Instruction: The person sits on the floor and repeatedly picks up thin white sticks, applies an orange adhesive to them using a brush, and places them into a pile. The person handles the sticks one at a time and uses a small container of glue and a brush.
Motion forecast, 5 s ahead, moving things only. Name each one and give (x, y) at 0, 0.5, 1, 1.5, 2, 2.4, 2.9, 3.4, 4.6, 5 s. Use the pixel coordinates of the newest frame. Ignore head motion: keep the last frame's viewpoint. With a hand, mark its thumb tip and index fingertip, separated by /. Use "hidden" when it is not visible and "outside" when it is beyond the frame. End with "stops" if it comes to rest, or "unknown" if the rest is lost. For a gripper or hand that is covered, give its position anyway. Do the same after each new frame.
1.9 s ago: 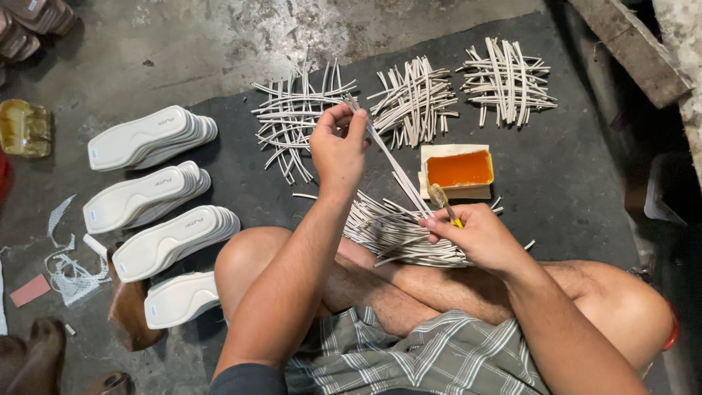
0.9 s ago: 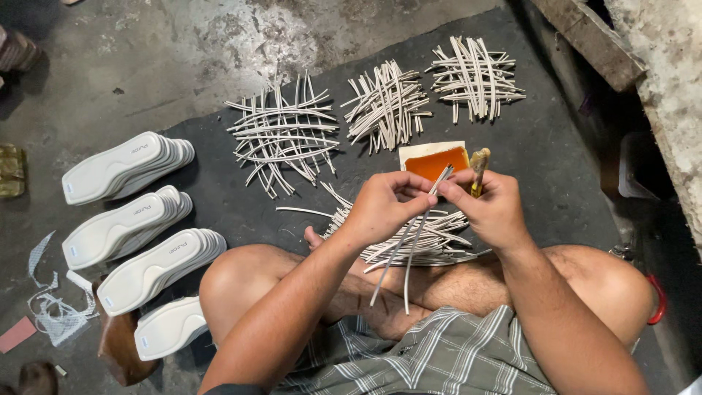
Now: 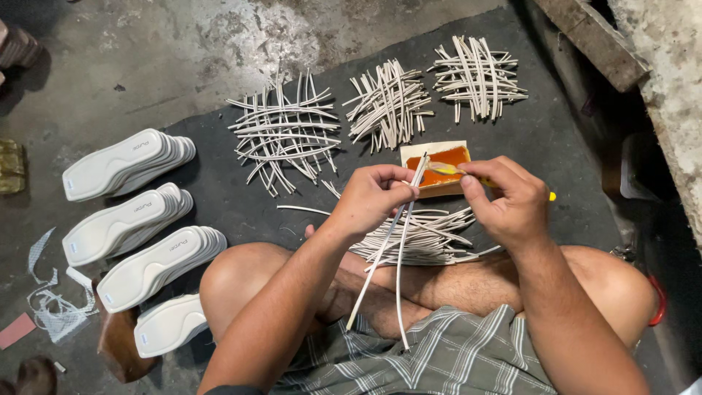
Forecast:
yellow-handled glue brush: (486, 180) (503, 166) (499, 167) (497, 167) (454, 174) (419, 199) (489, 175) (457, 179) (469, 177) (472, 175)
pair of thin white sticks: (394, 244) (362, 143) (284, 117) (283, 110) hidden hidden hidden hidden hidden hidden
pair of thin white sticks: hidden hidden hidden hidden hidden (385, 205) (431, 217) (414, 203) (400, 237) (403, 246)
left hand: (414, 190)/(421, 181) (332, 111)/(327, 103) (246, 118)/(238, 112) (291, 94)/(272, 79) (378, 192)/(376, 191) (358, 202)/(355, 195) (395, 179)/(387, 170) (396, 160)/(392, 146) (422, 198)/(422, 185) (429, 202)/(427, 188)
right hand: (465, 174)/(464, 164) (482, 155)/(486, 145) (482, 157)/(485, 151) (479, 158)/(483, 149) (442, 188)/(444, 181) (411, 224)/(414, 215) (450, 199)/(445, 190) (422, 202)/(420, 192) (436, 189)/(438, 176) (436, 188)/(436, 186)

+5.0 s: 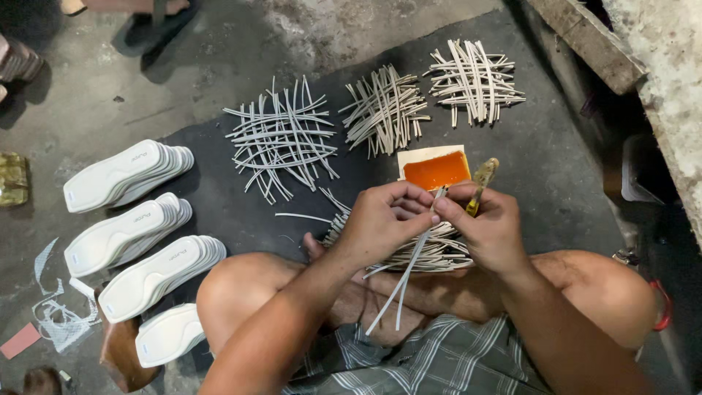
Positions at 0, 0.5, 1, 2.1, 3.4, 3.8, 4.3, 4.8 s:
yellow-handled glue brush: (478, 191) (472, 191) (481, 186) (451, 208) (488, 191) (493, 189) (494, 192) (496, 175)
pair of thin white sticks: (409, 261) (385, 273) (384, 264) (371, 167) (420, 250) (402, 265) (397, 271) (305, 145)
left hand: (435, 218)/(432, 204) (420, 211)/(417, 201) (415, 207)/(414, 197) (336, 128)/(333, 124) (437, 217)/(437, 201) (424, 216)/(430, 192) (425, 218)/(431, 193) (304, 118)/(296, 108)
right hand: (442, 203)/(441, 201) (455, 191)/(456, 179) (462, 181)/(463, 170) (429, 222)/(423, 233) (448, 200)/(448, 197) (475, 183)/(474, 172) (473, 185)/(471, 176) (477, 174)/(485, 165)

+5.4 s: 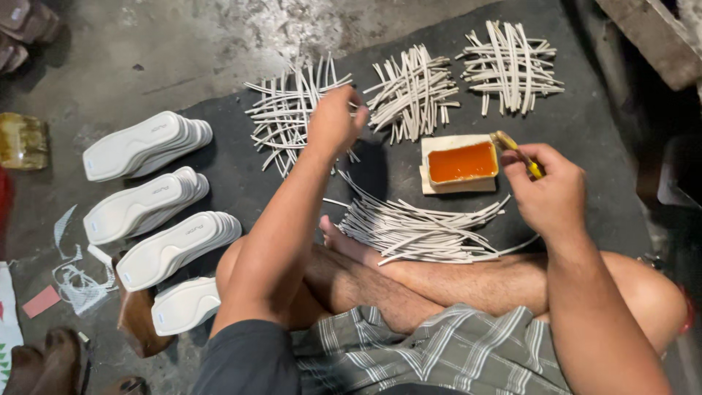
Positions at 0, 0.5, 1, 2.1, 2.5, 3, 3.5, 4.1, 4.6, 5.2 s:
yellow-handled glue brush: (526, 162) (461, 183) (516, 149) (574, 157) (574, 154) (573, 151) (600, 151) (552, 171) (557, 173) (525, 172)
pair of thin white sticks: hidden hidden (516, 210) (524, 189) (509, 191) (504, 200) (522, 195) (458, 237) (462, 238) (416, 208)
left hand: (364, 115)/(354, 103) (425, 207)/(426, 202) (448, 213)/(448, 198) (451, 220)/(457, 212) (459, 224)/(466, 218) (453, 227)/(458, 220) (465, 198)/(469, 190) (485, 200)/(483, 183) (483, 199)/(482, 187) (434, 163)/(437, 153)
right hand: (508, 156)/(515, 153) (450, 198)/(453, 186) (505, 157)/(507, 145) (539, 157)/(542, 151) (536, 158)/(535, 152) (533, 159)/(532, 152) (548, 164)/(549, 159) (505, 187)/(502, 182) (502, 185)/(502, 176) (499, 167)/(496, 159)

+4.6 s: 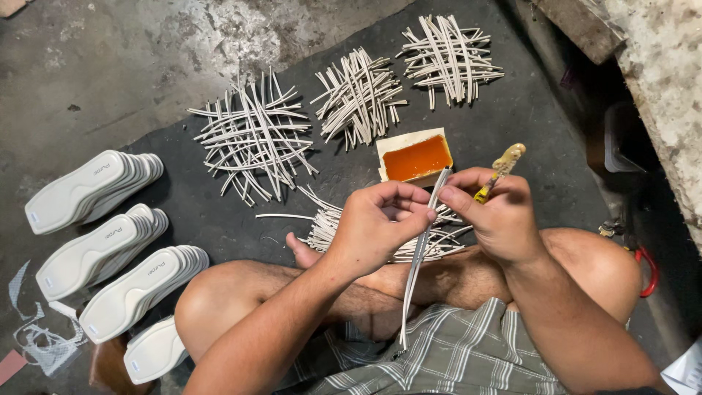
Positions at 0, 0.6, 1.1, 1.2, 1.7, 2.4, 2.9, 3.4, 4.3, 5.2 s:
yellow-handled glue brush: (496, 177) (472, 173) (454, 175) (452, 175) (478, 171) (423, 197) (447, 185) (462, 176) (428, 193) (468, 161)
pair of thin white sticks: (417, 256) (370, 229) (373, 259) (370, 259) (376, 251) (349, 148) (406, 197) (381, 252) (403, 208) (246, 134)
left hand: (429, 215)/(428, 201) (380, 182)/(382, 170) (400, 197)/(405, 189) (398, 197)/(406, 188) (403, 201)/(407, 189) (331, 121)/(337, 123) (408, 208)/(412, 196) (408, 192)/(406, 179) (400, 165)/(394, 154) (228, 135)/(221, 133)
right hand: (448, 195)/(446, 185) (447, 172)/(444, 164) (455, 179)/(451, 168) (453, 179)/(451, 168) (458, 169)/(461, 157) (402, 215)/(400, 223) (428, 202)/(430, 207) (444, 173)/(444, 163) (409, 211)/(407, 206) (447, 170)/(447, 165)

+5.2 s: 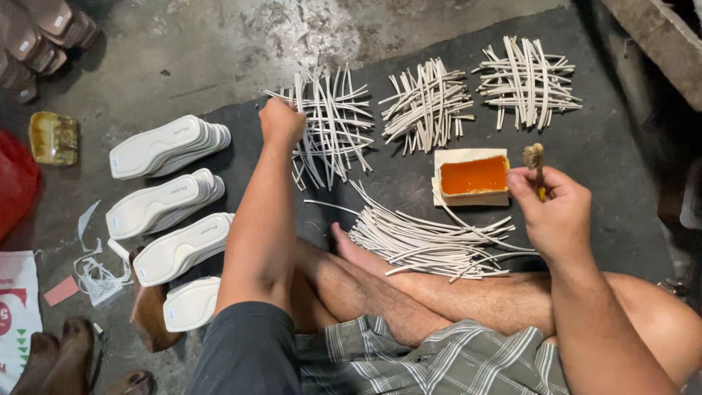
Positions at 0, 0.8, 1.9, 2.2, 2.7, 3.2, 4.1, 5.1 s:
yellow-handled glue brush: (537, 173) (494, 181) (506, 184) (516, 185) (510, 194) (525, 190) (511, 166) (504, 187)
pair of thin white sticks: hidden (455, 214) (467, 217) (478, 232) (464, 238) (448, 279) (428, 254) (422, 260)
left hand: (296, 111)/(291, 108) (433, 223)/(435, 218) (459, 178)/(450, 167) (460, 184)/(452, 173) (458, 185)/(453, 176) (474, 228)/(468, 216) (460, 202)/(461, 194) (449, 187)/(450, 182)
right hand: (513, 179)/(513, 174) (484, 193)/(490, 184) (472, 198)/(469, 194) (477, 199)/(475, 192) (465, 210)/(467, 202) (486, 209)/(484, 194) (512, 172)/(513, 161) (498, 190)/(498, 179)

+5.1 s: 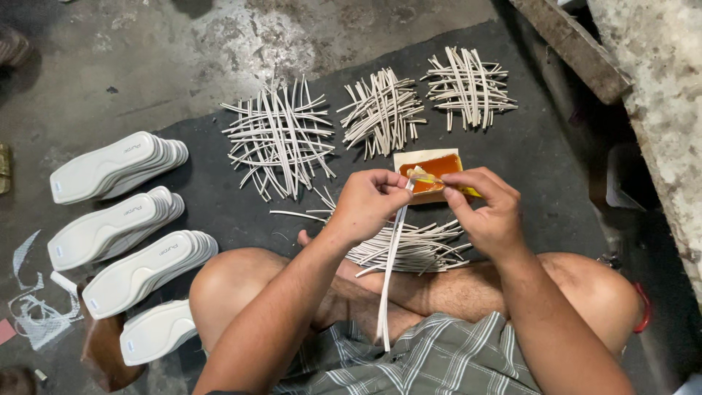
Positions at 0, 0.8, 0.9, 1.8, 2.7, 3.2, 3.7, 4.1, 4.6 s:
yellow-handled glue brush: (455, 187) (429, 209) (423, 211) (451, 197) (480, 188) (488, 192) (490, 187) (518, 175) (506, 175)
pair of thin white sticks: (389, 263) (406, 217) (402, 203) (370, 180) (382, 255) (389, 253) (389, 260) (335, 182) (265, 145)
left hand: (408, 192)/(409, 188) (393, 159)/(390, 153) (387, 152)/(384, 148) (418, 211)/(430, 198) (422, 195)/(422, 186) (420, 196)/(417, 188) (426, 205)/(422, 196) (347, 132)/(339, 123) (254, 119)/(242, 115)
right hand: (451, 191)/(449, 180) (407, 223)/(408, 214) (404, 226)/(407, 224) (437, 210)/(441, 215) (463, 180)/(464, 173) (467, 185)/(468, 176) (466, 176)/(469, 171) (499, 159)/(502, 155) (486, 163)/(491, 159)

